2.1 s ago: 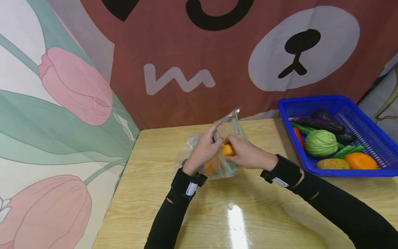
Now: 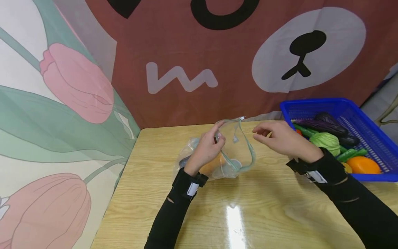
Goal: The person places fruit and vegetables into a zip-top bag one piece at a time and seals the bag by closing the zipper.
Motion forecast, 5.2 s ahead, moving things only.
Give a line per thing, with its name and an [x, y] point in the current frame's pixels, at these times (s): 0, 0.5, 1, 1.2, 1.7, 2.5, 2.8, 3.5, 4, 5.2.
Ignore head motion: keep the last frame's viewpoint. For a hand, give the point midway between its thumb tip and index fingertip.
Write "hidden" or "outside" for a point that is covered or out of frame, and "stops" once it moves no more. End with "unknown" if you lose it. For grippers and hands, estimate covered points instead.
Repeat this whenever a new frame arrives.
green cabbage: [325, 145] [325, 145] [325, 145] [325, 145] [321, 147] [319, 146] [320, 147] [316, 137] [307, 129] [252, 142]
right hand: [254, 135] [300, 123] unknown

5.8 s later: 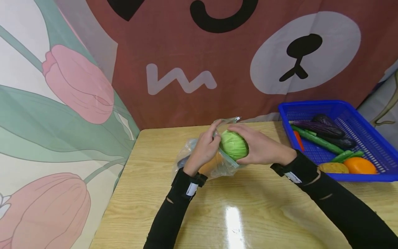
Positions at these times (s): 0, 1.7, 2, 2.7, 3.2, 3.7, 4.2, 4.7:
green cabbage: [234, 144] hidden [189, 150] hidden hidden hidden hidden hidden
left hand: [222, 126] [228, 120] [224, 120] [221, 126] stops

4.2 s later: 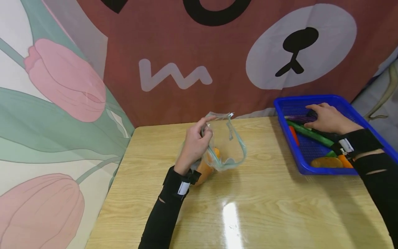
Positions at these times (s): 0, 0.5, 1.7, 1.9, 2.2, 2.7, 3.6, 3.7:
purple eggplant with pale stem: [303, 120] [303, 120] [298, 121] [300, 122] [304, 119] [308, 118] [283, 111] [279, 112]
right hand: [307, 116] [306, 120] [308, 125] [311, 127] [313, 125] [309, 105] [275, 103] [273, 103]

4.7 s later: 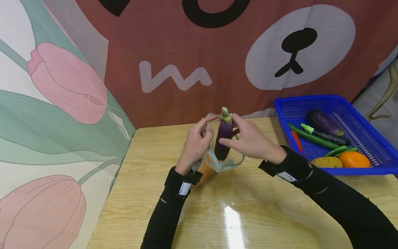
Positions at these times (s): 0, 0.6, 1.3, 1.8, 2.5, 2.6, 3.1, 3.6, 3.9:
purple eggplant with pale stem: [223, 138] [221, 141] [214, 154] [213, 156] [210, 159] [210, 159] stops
right hand: [223, 132] [219, 141] [211, 152] [210, 163] [238, 134] [247, 130] [273, 122] [294, 115] [305, 113]

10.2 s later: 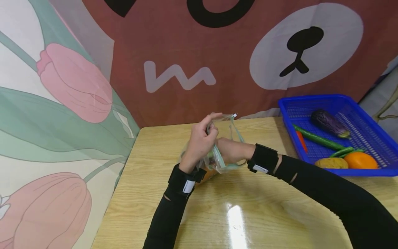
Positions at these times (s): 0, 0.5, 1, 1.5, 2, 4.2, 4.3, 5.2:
red chili pepper: [302, 141] [302, 141] [302, 141] [302, 141] [302, 141] [304, 142] [304, 141] [311, 121]
right hand: [212, 161] [216, 154] [228, 149] [261, 124] [289, 115] [300, 132] [300, 130] [311, 97]

